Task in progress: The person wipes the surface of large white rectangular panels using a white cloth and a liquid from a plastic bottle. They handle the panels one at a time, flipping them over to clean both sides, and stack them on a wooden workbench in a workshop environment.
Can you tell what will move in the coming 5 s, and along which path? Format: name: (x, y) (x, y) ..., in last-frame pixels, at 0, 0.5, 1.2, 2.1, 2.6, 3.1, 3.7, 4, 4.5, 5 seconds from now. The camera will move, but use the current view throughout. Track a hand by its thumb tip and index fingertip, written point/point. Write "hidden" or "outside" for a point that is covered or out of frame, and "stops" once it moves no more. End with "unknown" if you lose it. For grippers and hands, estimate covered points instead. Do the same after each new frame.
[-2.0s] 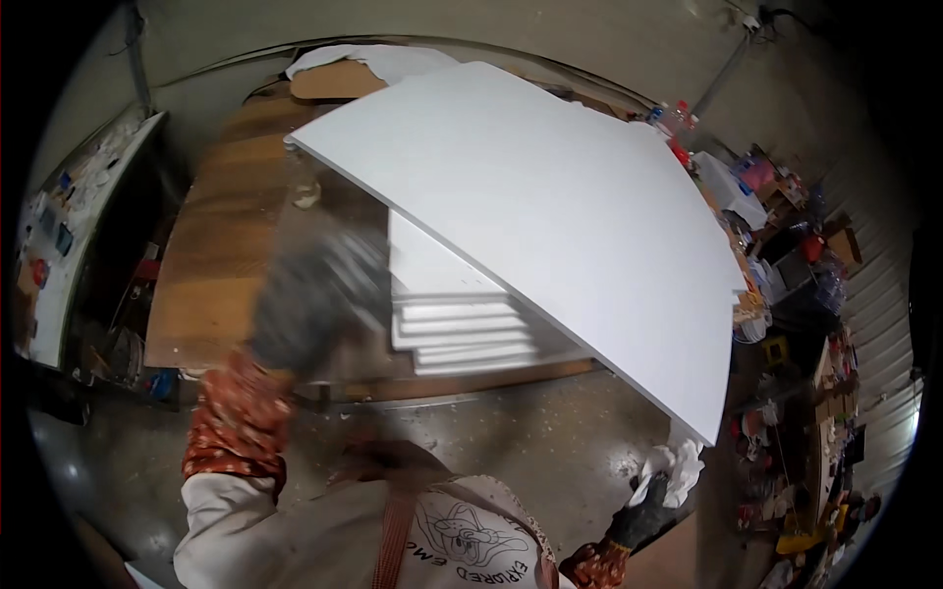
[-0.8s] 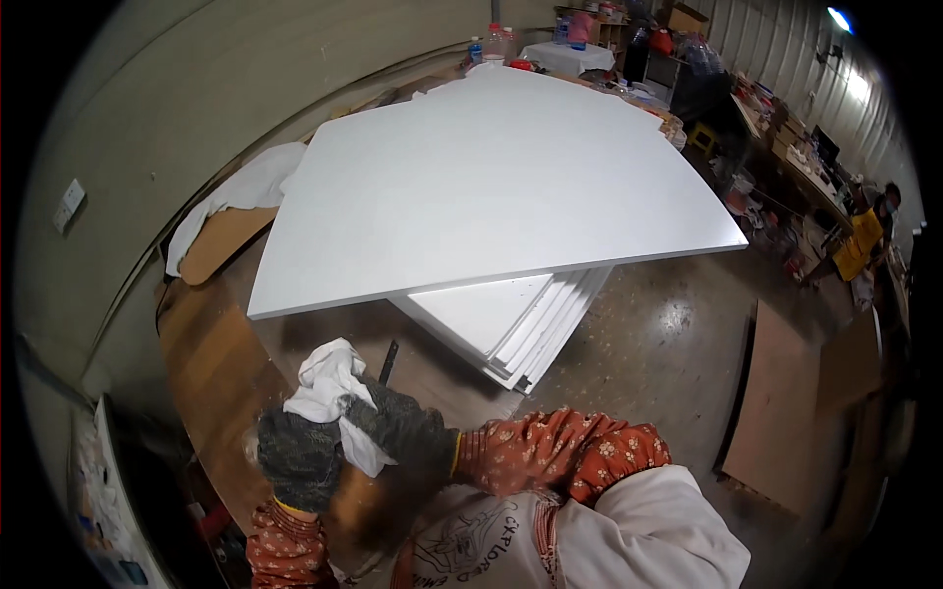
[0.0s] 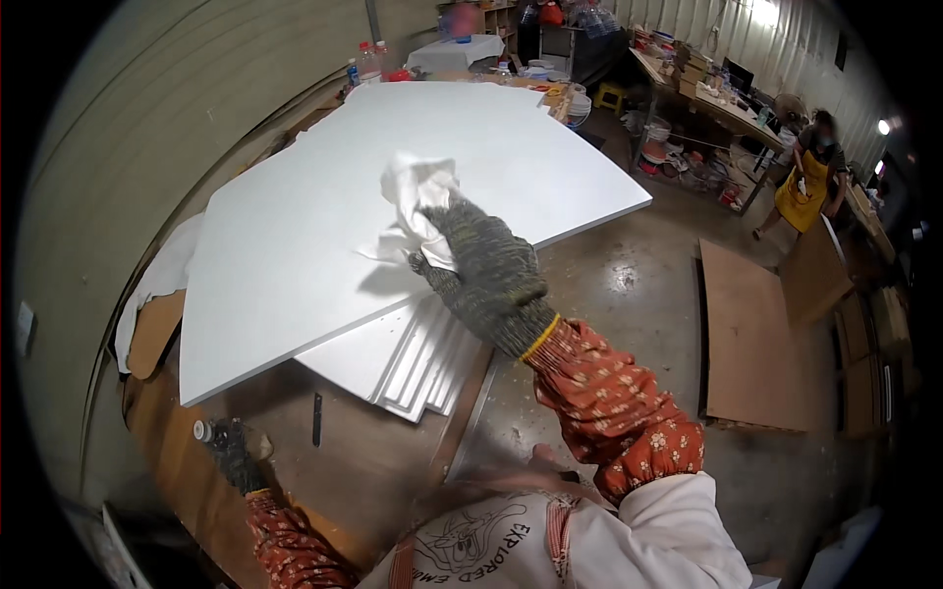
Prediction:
large white panel: (383, 214) (383, 214) (383, 214) (383, 214) (386, 220) (383, 221) (397, 229) (399, 214) (383, 240) (383, 240)
white wiping cloth: (417, 206) (607, 170) (396, 268) (312, 316) (602, 186) (625, 167) (557, 199) (643, 167) (553, 301) (488, 366)
clear plastic bottle with white cap: (231, 437) (217, 498) (219, 510) (215, 510) stops
left hand: (231, 424)/(223, 421) (212, 485)/(208, 490) (237, 500)/(218, 504) (199, 483)/(168, 479) (215, 375)/(208, 340) (255, 427)/(237, 384) (269, 434)/(245, 402) (273, 427)/(253, 389) (563, 381)/(553, 333) (475, 448)/(458, 419)
right hand: (422, 261)/(442, 210) (618, 182)/(629, 173) (442, 287)/(410, 256) (357, 323)/(325, 293) (622, 207)/(630, 186) (615, 209)/(626, 188) (577, 193)/(590, 165) (644, 170)/(654, 163) (568, 353)/(542, 318) (488, 396)/(477, 364)

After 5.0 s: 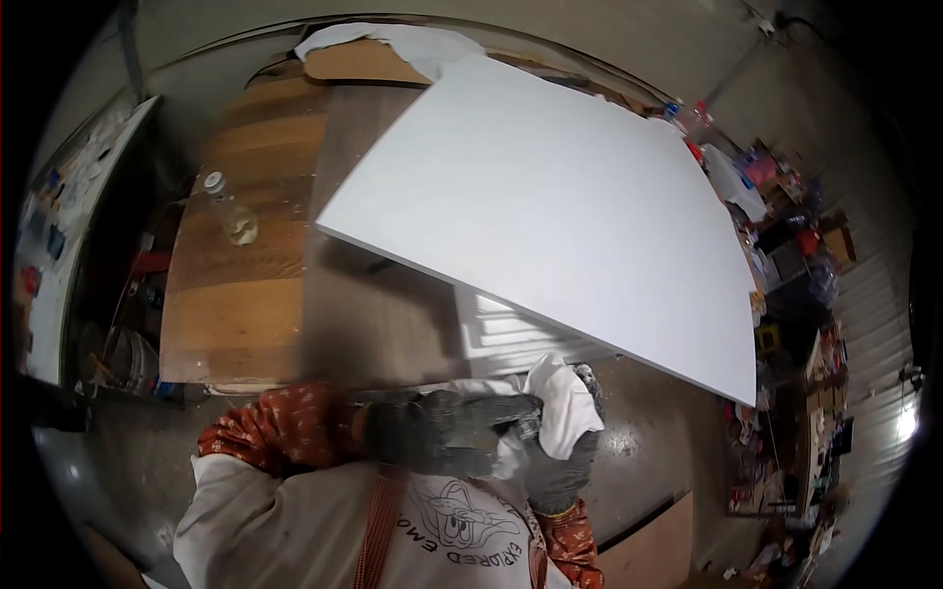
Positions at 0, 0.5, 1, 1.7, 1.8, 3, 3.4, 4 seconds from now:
white wiping cloth: (557, 405) (432, 378) (368, 352) (565, 442) (623, 461) (745, 395) (716, 373) (446, 261)
clear plastic bottle with white cap: (231, 212) (236, 201) (322, 296) (368, 302) (356, 295) (319, 285) (296, 277) (286, 259)
left hand: (478, 440)/(495, 408) (257, 209)/(223, 187) (324, 315)/(328, 272) (370, 308)/(365, 289) (351, 298)/(348, 280) (307, 280)/(302, 262) (295, 279)/(284, 260) (312, 273)/(290, 252)
right hand: (521, 418)/(548, 393) (410, 391)/(444, 338) (375, 348)/(382, 324) (600, 447)/(600, 426) (649, 456)/(654, 442) (728, 396)/(744, 399) (705, 380)/(719, 373) (477, 263)/(484, 249)

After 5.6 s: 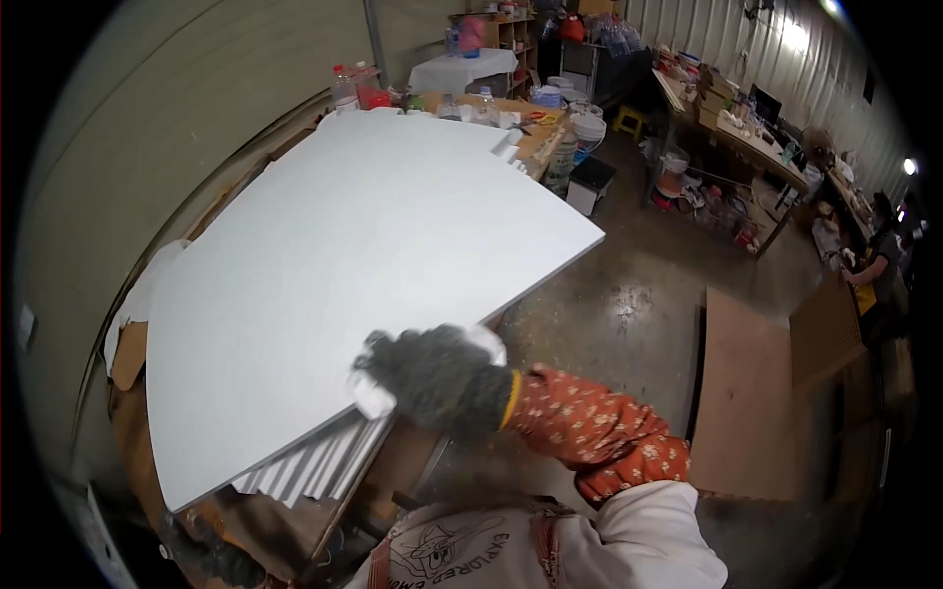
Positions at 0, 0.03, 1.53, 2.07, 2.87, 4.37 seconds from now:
large white panel: (346, 272) (338, 274) (299, 248) (303, 220) (307, 267) (308, 237)
white wiping cloth: (376, 392) (377, 377) (511, 165) (452, 143) hidden (471, 139)
yellow sponge: hidden hidden (426, 142) (426, 142) (441, 118) (421, 141)
left hand: (210, 498)/(172, 496) (208, 489)/(169, 484) (275, 383)/(258, 356) (379, 302)/(352, 286) (376, 294)/(346, 275) (351, 305)/(330, 292)
right hand: (378, 390)/(369, 383) (389, 380)/(378, 367) (511, 171)/(513, 159) (460, 151)/(453, 127) (445, 130)/(437, 105) (425, 157)/(417, 128)

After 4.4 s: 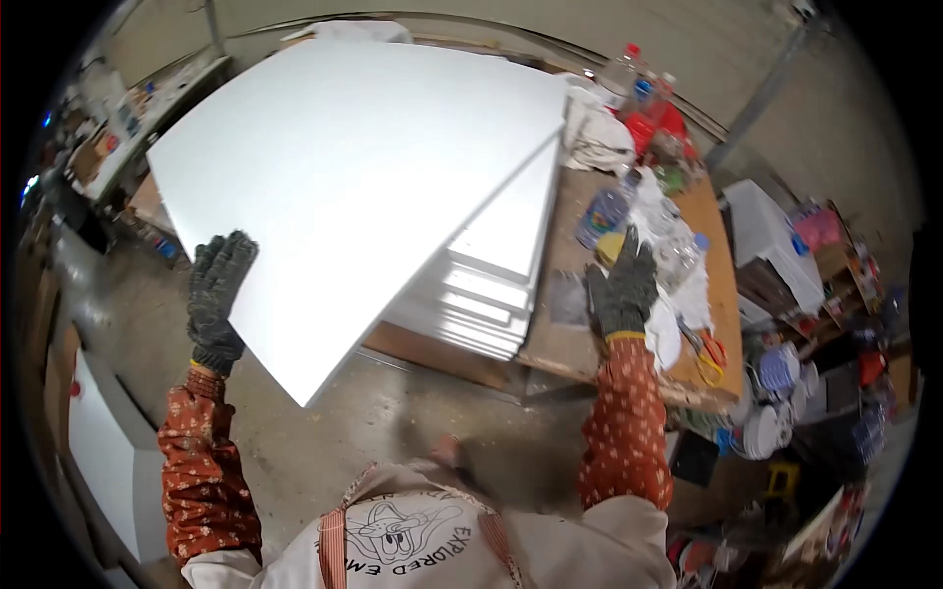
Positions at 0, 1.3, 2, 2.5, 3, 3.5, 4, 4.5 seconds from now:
large white panel: (354, 177) (302, 208) (282, 203) (295, 188) (370, 162) (390, 166) (424, 145) (422, 156)
yellow sponge: (610, 247) (609, 273) stops
grey sanding block: (569, 299) (414, 273) (369, 365) (441, 264) (521, 260) (513, 223) hidden hidden
left hand: (239, 272)/(248, 245) (291, 320)/(303, 260) (312, 323)/(315, 271) (297, 328)/(303, 296) (418, 353)/(440, 337) (389, 376)/(411, 361) (409, 364)/(434, 353) (398, 376)/(425, 362)
right hand: (593, 264)/(630, 231) (404, 326)/(405, 282) (353, 405)/(354, 360) (422, 302)/(426, 265) (514, 286)/(513, 250) (509, 243)/(506, 205) (575, 126)/(584, 116) (575, 105)/(581, 98)

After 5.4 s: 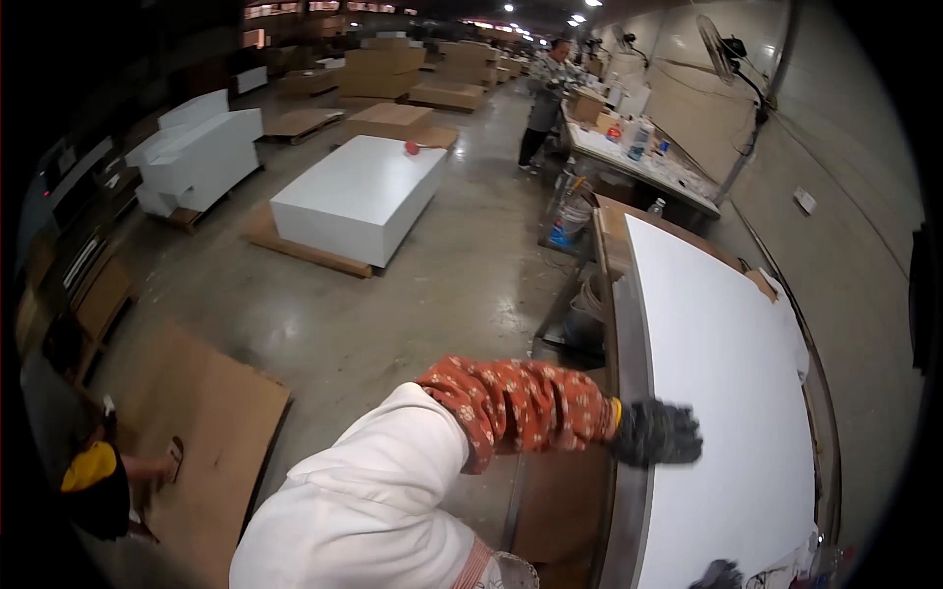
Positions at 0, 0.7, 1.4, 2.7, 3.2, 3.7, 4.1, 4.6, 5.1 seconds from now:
large white panel: (722, 398) (731, 444) (726, 435) (719, 357) (693, 343) (687, 344) (690, 344) (694, 344) (701, 370)
grey sanding block: hidden outside outside (673, 363) (635, 506) (605, 254) (606, 244) (609, 259) (628, 301)
left hand: (661, 457)/(693, 451) (655, 427)/(702, 436) (647, 320)/(687, 329) (634, 251)/(666, 253) (638, 242)/(647, 250) (630, 267)/(637, 280) (621, 274)/(631, 282) (627, 277)/(625, 286) (701, 291)/(707, 295)
right hand: (712, 576)/(728, 564) outside outside (651, 373)/(681, 357) (616, 499)/(644, 502) (581, 265)/(601, 250) (580, 248)/(601, 236) (587, 262)/(613, 256) (611, 299)/(635, 300)

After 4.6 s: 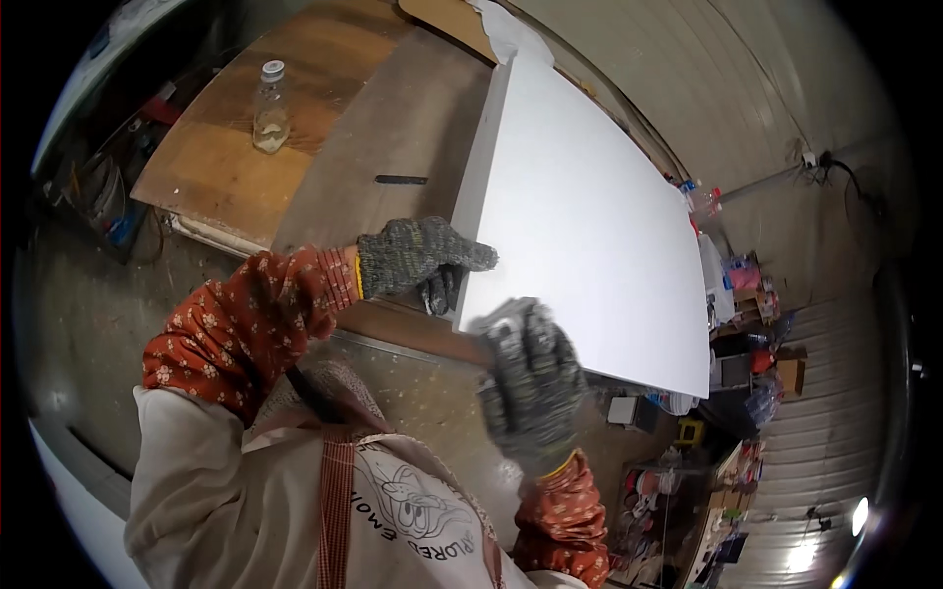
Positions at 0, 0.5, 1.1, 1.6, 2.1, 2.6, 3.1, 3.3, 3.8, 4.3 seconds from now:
large white panel: (597, 228) (599, 229) (595, 256) (570, 251) (552, 254) (554, 244) (549, 270) (558, 294) (555, 279) (564, 267)
grey sanding block: (498, 324) (623, 349) (628, 329) (637, 378) (642, 378) (517, 437) (473, 285) (527, 490) (532, 493) (525, 536)
left hand: (473, 266)/(482, 277) (499, 127)/(493, 116) (548, 97)/(534, 87) (493, 83)/(471, 82) (463, 77)/(439, 74) (467, 90)/(465, 83) (462, 92)/(478, 92) (482, 113)/(488, 110) (468, 80)/(470, 74) (481, 80)/(472, 73)
right hand: (502, 379)/(514, 323) (596, 365)/(640, 347) (571, 336)/(633, 318) (601, 394)/(640, 376) (596, 390)/(638, 378) (487, 468)/(524, 433) (439, 317)/(476, 280) (488, 488)/(524, 463) (507, 497)/(549, 484) (498, 528)/(539, 539)

